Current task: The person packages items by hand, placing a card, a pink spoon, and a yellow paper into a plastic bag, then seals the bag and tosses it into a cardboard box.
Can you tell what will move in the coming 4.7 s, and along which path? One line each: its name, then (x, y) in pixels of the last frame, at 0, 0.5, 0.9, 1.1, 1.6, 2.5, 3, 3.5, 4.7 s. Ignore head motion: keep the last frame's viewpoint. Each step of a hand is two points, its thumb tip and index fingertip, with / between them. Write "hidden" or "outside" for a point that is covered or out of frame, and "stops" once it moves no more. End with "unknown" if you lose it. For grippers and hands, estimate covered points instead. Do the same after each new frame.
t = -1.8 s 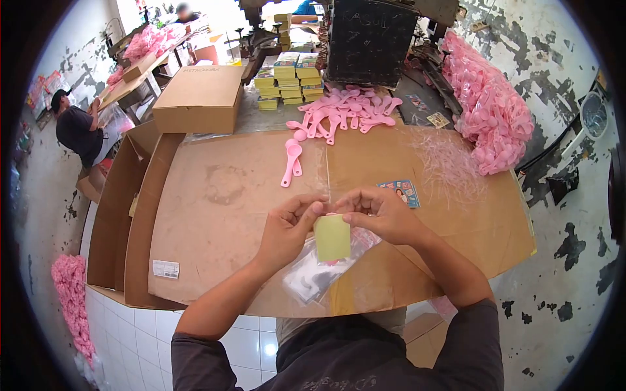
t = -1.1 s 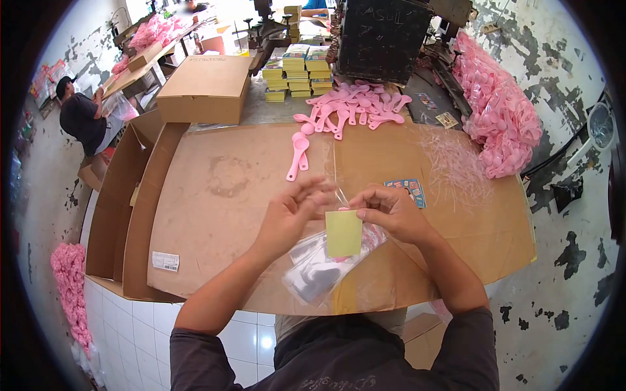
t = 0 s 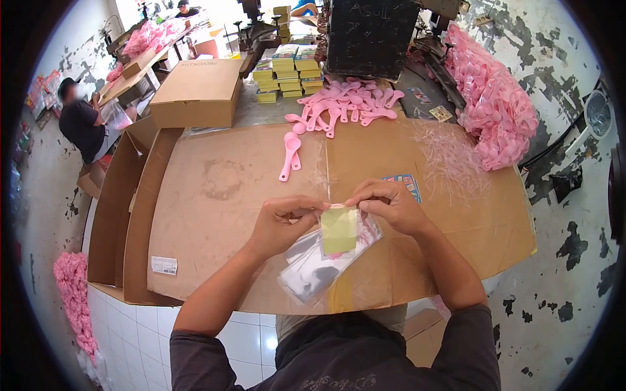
clear packet with yellow-backed card and pink spoon: (338, 230) (341, 225) (320, 199) (184, 133) hidden hidden hidden hidden hidden
clear plastic bag: hidden hidden hidden hidden (328, 253) (314, 247) (317, 243) stops
blue picture card with yellow back: (405, 187) (405, 187) (405, 187) (405, 187) (397, 187) (367, 198) (355, 206) (315, 235) (314, 239)
bunch of pink plastic spoons: (327, 115) (327, 115) (327, 115) (327, 115) (327, 115) (327, 115) (327, 115) (327, 115) (351, 151)
left hand: (317, 215)/(325, 206) (322, 210)/(324, 201) (299, 198)/(302, 188) (176, 153)/(184, 142) (339, 243)/(335, 218) (325, 211)/(326, 204) (334, 222)/(333, 203) (327, 213)/(327, 197) (326, 219)/(328, 205)
right hand: (361, 206)/(351, 204) (353, 212)/(344, 197) (362, 195)/(353, 176) (392, 175)/(389, 154) (404, 183)/(403, 173) (373, 200)/(366, 182) (365, 207)/(362, 182) (323, 165)/(323, 147) (354, 194)/(343, 165)

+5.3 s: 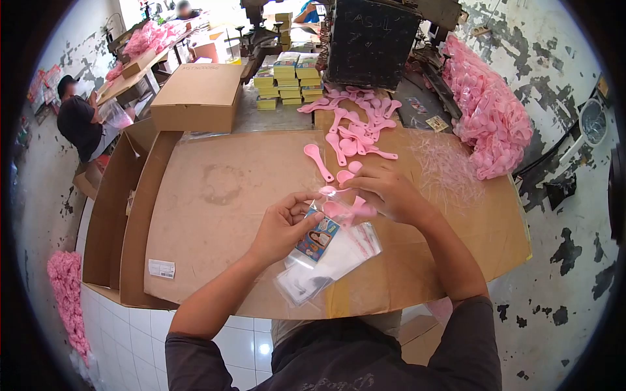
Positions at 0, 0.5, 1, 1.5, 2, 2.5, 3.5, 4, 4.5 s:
clear plastic bag: (315, 242) (318, 244) (315, 250) (328, 236) (324, 251) (321, 240) (334, 229) (337, 234) (337, 235)
blue picture card with yellow back: (317, 239) (320, 244) (314, 256) (331, 239) (325, 256) (321, 242) (334, 229) (337, 235) (337, 235)
pink plastic spoon: (335, 191) (343, 216) (316, 247) (326, 223) hidden hidden (332, 211) (338, 213) hidden
left hand: (320, 216)/(321, 199) (325, 220)/(330, 209) (320, 228)/(333, 221) (331, 233)/(333, 208) (324, 229)/(322, 210) (316, 218)/(322, 198) (318, 214)/(322, 203) (315, 220)/(326, 213) (316, 217)/(326, 209)
right hand: (359, 195)/(350, 185) (361, 208)/(353, 204) (341, 232)/(325, 221) (337, 216)/(338, 208) (328, 218)/(326, 202) (448, 161)/(443, 158) (347, 212)/(340, 202) (356, 212)/(348, 207) (351, 211)/(345, 200)

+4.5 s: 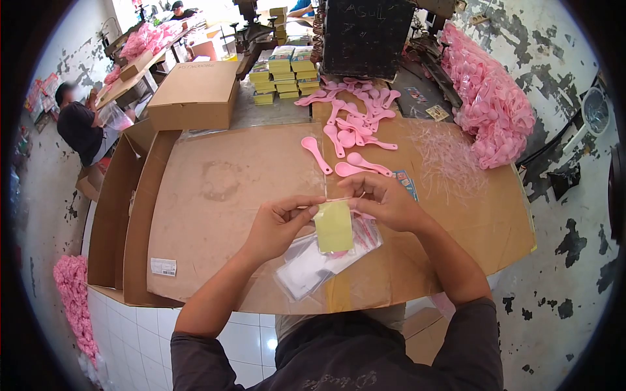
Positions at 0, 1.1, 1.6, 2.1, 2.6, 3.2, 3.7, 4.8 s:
clear plastic bag: hidden (324, 249) (315, 250) (309, 250) (305, 247) (308, 252) (312, 246) (317, 255)
blue picture card with yellow back: (405, 184) (392, 187) (399, 171) (369, 187) (347, 234) (355, 216) (317, 235) (315, 256)
pink plastic spoon: (350, 207) (350, 207) (350, 207) (350, 207) (350, 207) (350, 207) (350, 207) (335, 221)
left hand: (313, 210)/(323, 201) (327, 229)/(320, 217) (324, 221)/(317, 188) (327, 217)/(326, 200) (300, 199)/(301, 177) (328, 225)/(319, 181) (322, 221)/(322, 191) (332, 227)/(338, 213)
right hand: (349, 203)/(343, 192) (400, 186)/(402, 171) (411, 171)/(414, 165) (382, 184)/(382, 176) (360, 228)/(356, 221) (367, 211)/(362, 196) (350, 219)/(351, 214) (360, 211)/(345, 187)

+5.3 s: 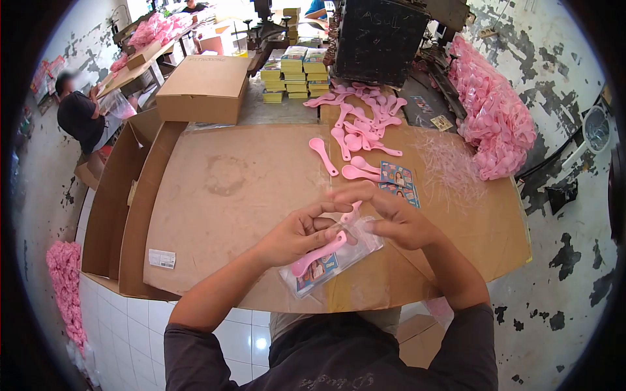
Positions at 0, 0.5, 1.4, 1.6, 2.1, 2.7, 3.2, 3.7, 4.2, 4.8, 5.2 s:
clear plastic bag: (318, 256) (341, 235) (329, 257) (331, 249) (342, 246) (347, 238) (348, 239) (345, 227) (163, 125) hidden hidden
blue picture card with yellow back: (315, 268) (320, 265) (329, 260) (331, 251) (342, 248) (347, 239) (348, 240) (345, 228) (161, 128) hidden hidden
pink plastic spoon: (318, 254) hidden hidden hidden hidden (346, 214) (284, 176) (223, 138) (177, 109) hidden hidden
clear plastic bag: hidden hidden hidden hidden hidden hidden hidden hidden (332, 251) (320, 250) (317, 252)
blue picture card with yellow back: (396, 174) (396, 174) (396, 174) (396, 174) (396, 174) (396, 174) (396, 174) (396, 174) (397, 174) (386, 192) (361, 196)
left hand: (337, 233)/(349, 213) (347, 252)/(351, 205) (335, 231)/(339, 202) (332, 223)/(335, 196) (338, 222)/(338, 202) (332, 218)/(338, 207) (328, 223)/(339, 215) (329, 217)/(334, 199) (164, 151)/(178, 134) (327, 221)/(320, 211) (334, 220)/(316, 182)
right hand: (367, 225)/(340, 207) (367, 212)/(364, 202) (373, 182)/(375, 172) (472, 185)/(466, 181) (358, 232)/(351, 209) (362, 214)/(358, 209) (369, 218)/(361, 214) (360, 227)/(354, 206) (401, 174)/(404, 159) (389, 186)/(387, 179) (371, 201)/(368, 186)

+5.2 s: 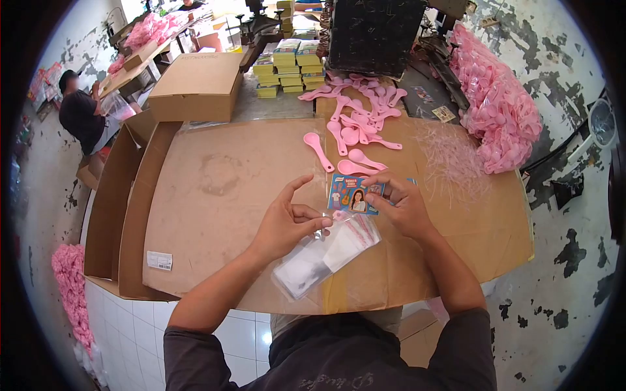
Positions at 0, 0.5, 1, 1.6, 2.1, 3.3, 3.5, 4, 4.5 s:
clear plastic bag: (313, 252) (310, 254) (313, 244) (311, 246) (319, 246) (324, 242) (332, 228) (334, 240) (328, 252)
blue picture card with yellow back: (355, 195) (348, 227) (330, 217) (318, 235) (325, 242) (333, 228) (336, 225) (333, 245) (325, 257)
pink plastic spoon: (338, 215) (338, 215) (338, 215) (346, 197) (371, 193) (327, 247) hidden hidden hidden
left hand: (327, 220)/(309, 179) (331, 236)/(322, 185) (328, 226)/(323, 190) (323, 217)/(323, 193) (332, 229)/(338, 208) (324, 222)/(331, 193) (337, 236)/(343, 203) (332, 224)/(341, 213) (330, 224)/(330, 199)
right hand: (367, 200)/(363, 184) (365, 221)/(352, 213) (350, 214)/(347, 202) (366, 198)/(351, 188) (367, 182)/(360, 172) (363, 207)/(355, 204) (365, 208)/(357, 202) (344, 214)/(338, 204) (339, 214)/(340, 201)

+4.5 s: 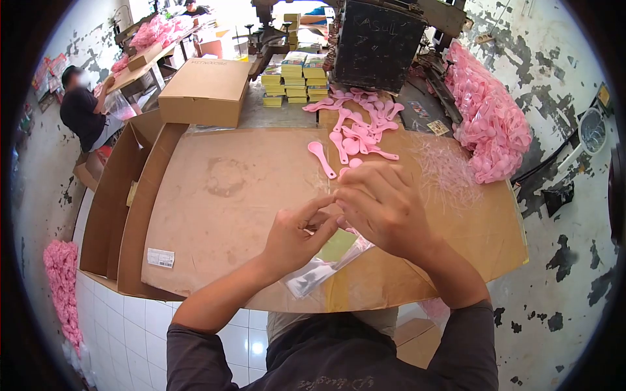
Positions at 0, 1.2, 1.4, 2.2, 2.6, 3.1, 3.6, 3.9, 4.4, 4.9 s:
clear plastic bag: (336, 244) (335, 231) (337, 231) (348, 227) (348, 229) (346, 226) (291, 176) (147, 147) hidden hidden
blue picture card with yellow back: (336, 245) (335, 232) (337, 232) (348, 227) (348, 229) (346, 226) (289, 174) (147, 147) hidden hidden
pink plastic spoon: hidden (350, 209) hidden hidden hidden hidden (319, 198) hidden hidden hidden
clear plastic bag: hidden hidden hidden hidden hidden hidden (332, 251) (332, 251) (324, 249) (319, 241)
blue picture card with yellow back: (405, 190) (405, 190) (405, 190) (405, 190) (405, 190) (405, 190) (405, 190) (397, 197) (392, 195) (359, 232)
left hand: (337, 221)/(337, 199) (322, 199)/(327, 197) (320, 202)/(327, 197) (325, 211)/(330, 203) (325, 215)/(330, 208) (324, 210)/(327, 197) (275, 177)/(277, 167) (279, 177)/(277, 167) (331, 226)/(330, 218) (322, 208)/(320, 199)
right hand: (348, 209)/(349, 197) (358, 217)/(357, 200) (349, 210)/(346, 204) (364, 208)/(358, 204) (365, 212)/(359, 207) (359, 216)/(350, 198) (381, 185)/(378, 176) (405, 198)/(406, 186) (396, 204)/(394, 197) (366, 239)/(360, 230)

